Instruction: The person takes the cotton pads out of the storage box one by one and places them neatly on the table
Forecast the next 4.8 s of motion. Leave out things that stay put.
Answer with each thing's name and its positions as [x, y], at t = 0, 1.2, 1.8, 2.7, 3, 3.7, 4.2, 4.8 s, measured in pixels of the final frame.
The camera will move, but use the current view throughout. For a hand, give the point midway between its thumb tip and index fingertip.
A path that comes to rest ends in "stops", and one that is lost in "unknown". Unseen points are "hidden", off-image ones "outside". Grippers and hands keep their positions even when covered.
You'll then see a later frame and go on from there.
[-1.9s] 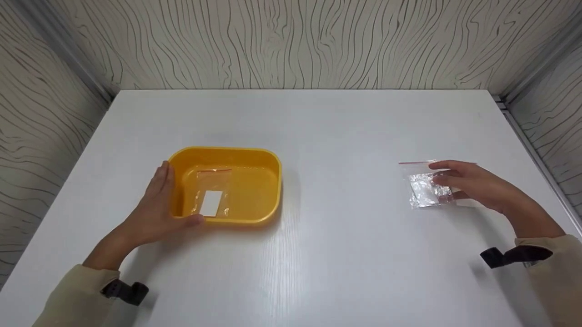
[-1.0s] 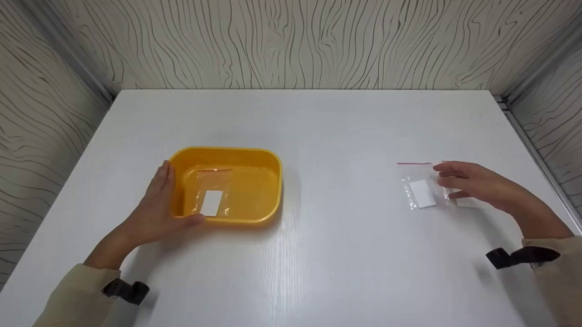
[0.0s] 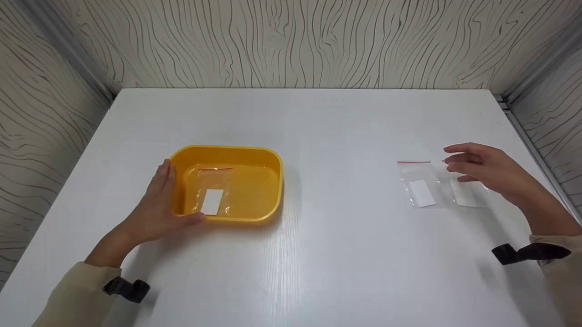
right hand: [452, 168] [437, 163] [432, 164] [419, 164] [415, 163] [405, 159] [395, 157] [383, 156]

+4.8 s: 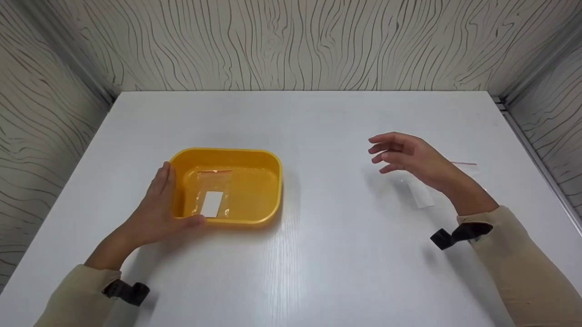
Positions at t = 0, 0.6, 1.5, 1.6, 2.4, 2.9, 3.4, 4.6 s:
right hand: [381, 157] [372, 157] [360, 157] [358, 157] [344, 159] [334, 160] [324, 162] [296, 165]

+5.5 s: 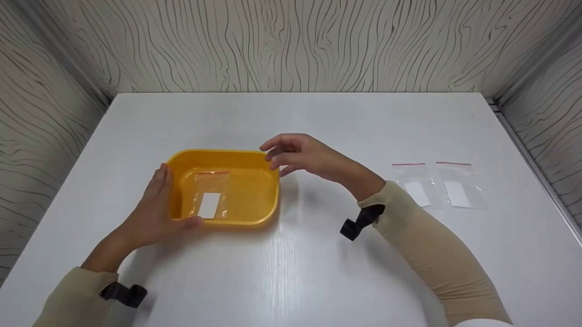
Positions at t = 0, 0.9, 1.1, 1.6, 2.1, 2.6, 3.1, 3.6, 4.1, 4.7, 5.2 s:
clear zip bag with cotton pad: [211, 196] [211, 196] [211, 196] [211, 196] [211, 196] [211, 196] [211, 196] [211, 196] [209, 196] [200, 197] [196, 197]
right hand: [273, 166] [252, 164] [248, 164] [240, 165] [230, 164] [224, 161] [216, 167] [218, 176] [221, 182] [212, 187] [207, 185]

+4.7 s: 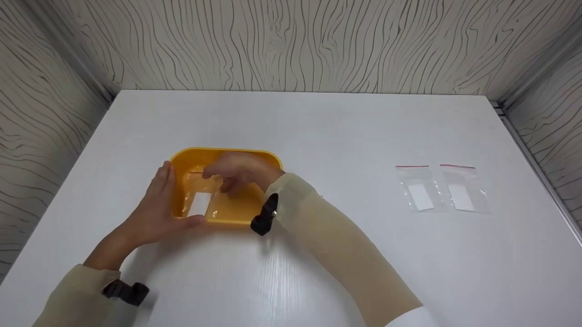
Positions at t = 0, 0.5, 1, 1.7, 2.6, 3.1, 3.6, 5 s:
right hand: [215, 186] [210, 184] [206, 186] [199, 184] [201, 181] [204, 180] [201, 180] [206, 192]

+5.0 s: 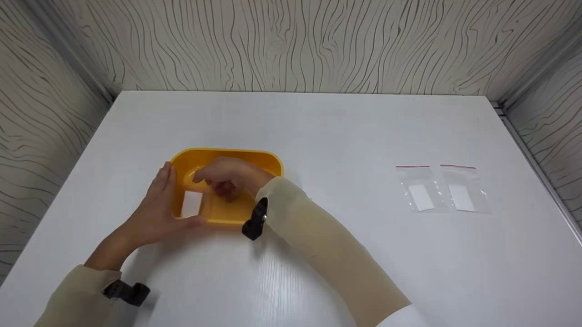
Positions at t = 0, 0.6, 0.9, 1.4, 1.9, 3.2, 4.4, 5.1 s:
clear zip bag with cotton pad: [194, 196] [194, 196] [195, 196] [197, 194] [194, 196] [196, 193] [206, 187] [213, 182]
right hand: [207, 193] [204, 192] [203, 189] [203, 181] [202, 189] [208, 183] [215, 175] [220, 170]

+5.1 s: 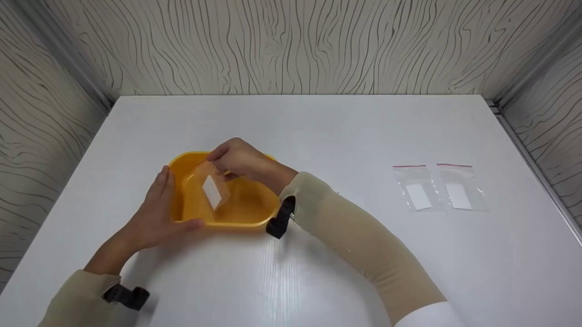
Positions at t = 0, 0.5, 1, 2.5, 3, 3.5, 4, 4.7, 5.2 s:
clear zip bag with cotton pad: [211, 185] [218, 185] [222, 184] [260, 179] [282, 174] [304, 174] [323, 175] [345, 180] [362, 185]
right hand: [218, 173] [225, 172] [230, 172] [273, 167] [296, 163] [319, 164] [339, 166] [360, 171] [374, 172]

